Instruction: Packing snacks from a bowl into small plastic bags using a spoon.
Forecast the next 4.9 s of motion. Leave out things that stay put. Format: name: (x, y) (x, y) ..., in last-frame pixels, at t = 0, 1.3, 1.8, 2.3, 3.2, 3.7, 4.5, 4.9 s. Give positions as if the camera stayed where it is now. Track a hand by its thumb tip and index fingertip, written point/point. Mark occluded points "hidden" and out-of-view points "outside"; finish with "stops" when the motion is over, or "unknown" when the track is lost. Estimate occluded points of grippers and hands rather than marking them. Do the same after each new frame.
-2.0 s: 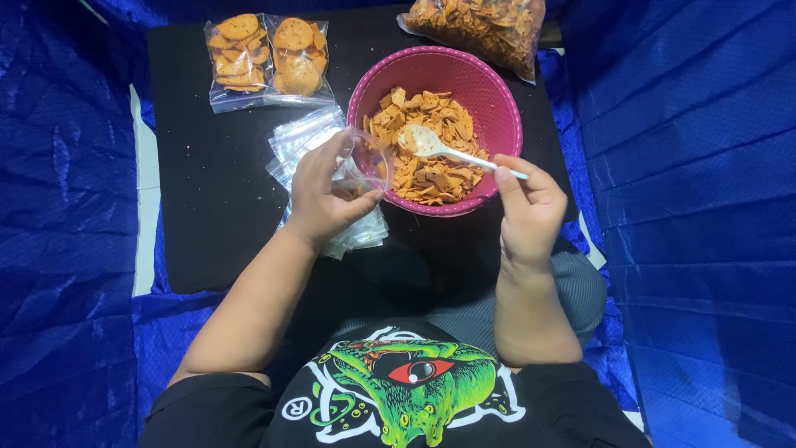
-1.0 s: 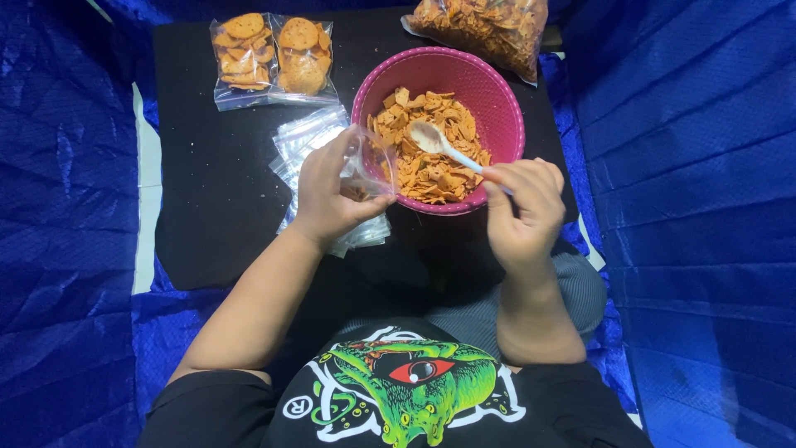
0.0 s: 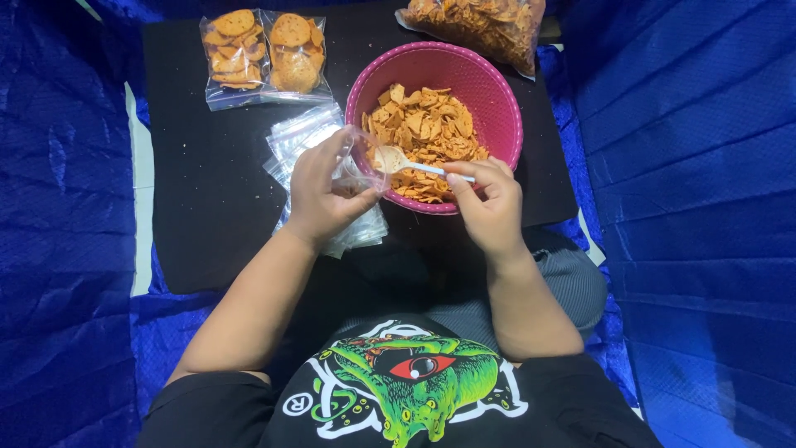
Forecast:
white plastic spoon: (415, 165) (430, 164) (414, 172) (441, 161) (460, 150) (448, 155) (421, 162) (451, 152)
right hand: (450, 177)/(446, 168) (452, 182)/(447, 179) (439, 185)/(434, 181) (484, 173)/(476, 166) (507, 175)/(499, 166) (502, 181)/(494, 174) (461, 171)/(454, 167) (502, 170)/(493, 165)

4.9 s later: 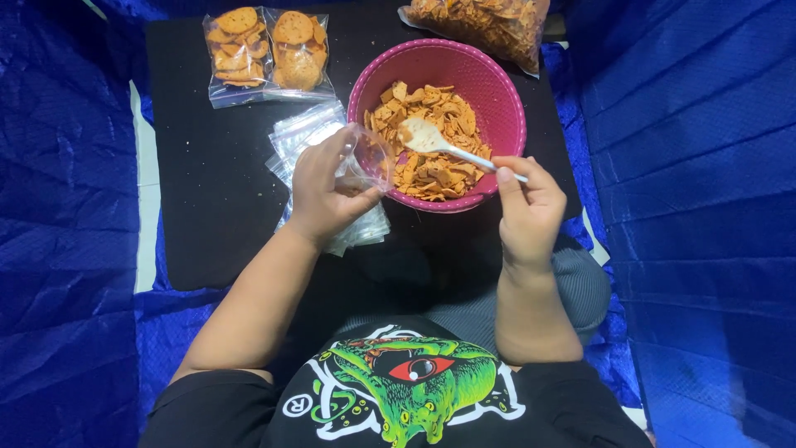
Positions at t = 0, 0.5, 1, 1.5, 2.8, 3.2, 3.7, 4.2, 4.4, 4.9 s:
white plastic spoon: (453, 149) (420, 164) (425, 176) (398, 168) (447, 150) (410, 161) (412, 164) (438, 171) (424, 189) (405, 170)
right hand: (504, 167)/(494, 163) (466, 197)/(462, 197) (442, 184)/(448, 182) (409, 185)/(408, 181) (491, 192)/(485, 183) (455, 209)/(439, 207) (461, 211)/(438, 209) (480, 182)/(475, 182) (458, 181)/(459, 184) (424, 191)/(421, 190)

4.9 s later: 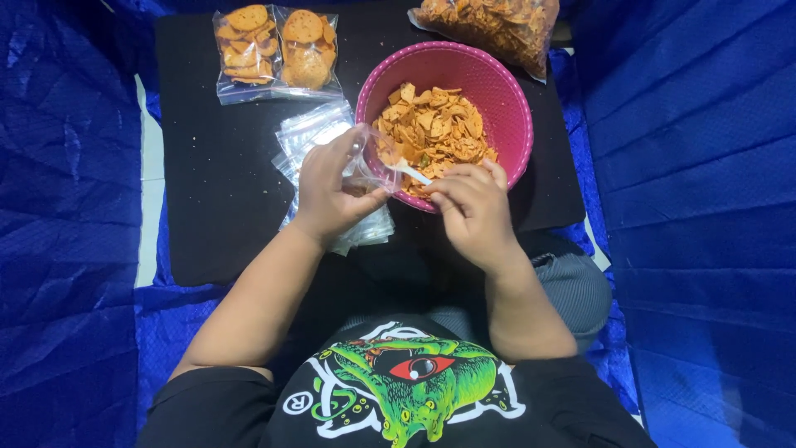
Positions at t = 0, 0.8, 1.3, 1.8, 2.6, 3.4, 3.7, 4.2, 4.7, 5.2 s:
white plastic spoon: (412, 172) (428, 160) (401, 173) (445, 104) (466, 99) (452, 138) (444, 127) (452, 128) (455, 133) (441, 135)
right hand: (430, 193)/(427, 192) (465, 198)/(453, 199) (433, 188)/(430, 174) (509, 72)/(491, 78) (520, 100)/(503, 94) (509, 141)/(494, 138) (508, 140)/(488, 135) (507, 141)/(489, 136) (502, 141)/(490, 139) (481, 144)/(470, 142)

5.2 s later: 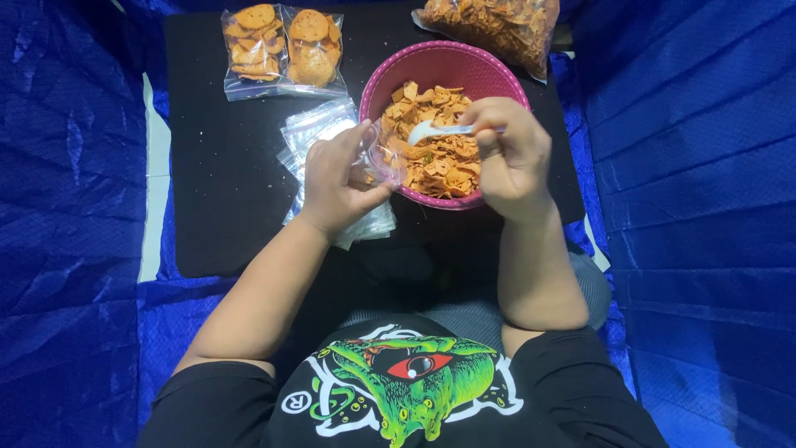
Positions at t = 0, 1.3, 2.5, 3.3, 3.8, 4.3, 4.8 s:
white plastic spoon: (444, 129) (460, 100) (457, 66) (432, 118) (433, 142) (437, 136) (469, 109)
small open clear zip bag: (378, 158) (378, 156) (401, 86) (375, 122) (361, 132) (368, 134) (369, 134)
left hand: (399, 188)/(367, 119) (392, 184)/(371, 125) (419, 103)/(387, 59) (397, 145)/(368, 95) (377, 155)/(369, 104) (393, 162)/(366, 102) (391, 164)/(368, 102)
right hand: (483, 139)/(472, 137) (515, 80)/(502, 87) (472, 30)/(475, 34) (449, 98)/(447, 100) (448, 135)/(442, 131) (463, 129)/(459, 122) (519, 110)/(512, 108)

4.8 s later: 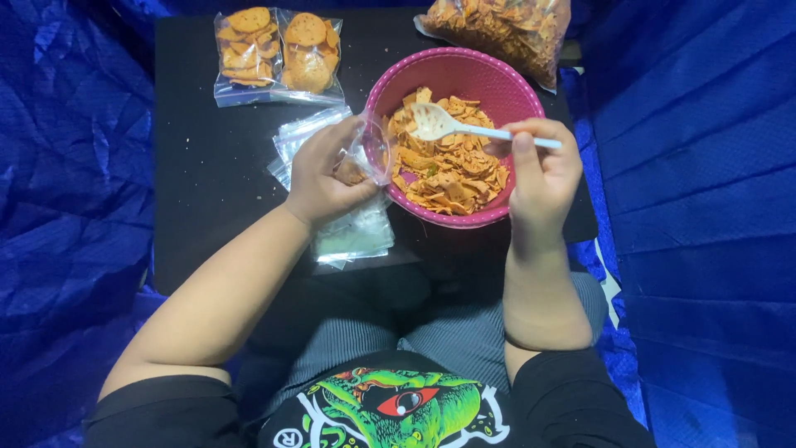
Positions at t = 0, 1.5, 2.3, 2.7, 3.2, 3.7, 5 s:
white plastic spoon: (470, 129) (451, 146) (468, 146) (434, 170) (447, 166) (439, 161) (465, 141)
right hand: (522, 132)/(515, 129) (493, 140)/(486, 139) (505, 157)/(492, 160) (460, 172)/(453, 181) (486, 152)/(473, 155) (461, 165)/(455, 163) (512, 141)/(501, 139)

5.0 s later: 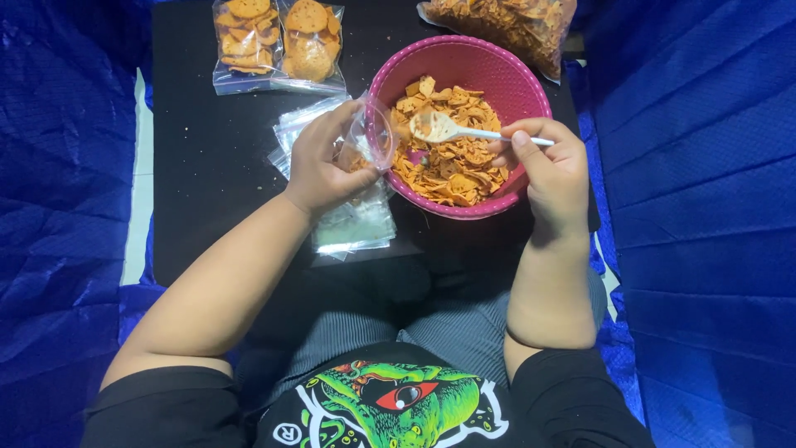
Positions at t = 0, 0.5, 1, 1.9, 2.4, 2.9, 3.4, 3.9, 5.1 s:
white plastic spoon: (469, 132) (426, 144) (453, 151) (466, 126) (442, 136) (437, 159) (441, 143) (460, 143) (441, 139)
right hand: (517, 132)/(505, 130) (470, 173)/(458, 172) (478, 166)/(470, 164) (506, 144)/(496, 134) (474, 177)/(461, 173) (458, 177)/(453, 171) (481, 159)/(466, 150) (495, 161)/(483, 154) (481, 176)/(468, 164)

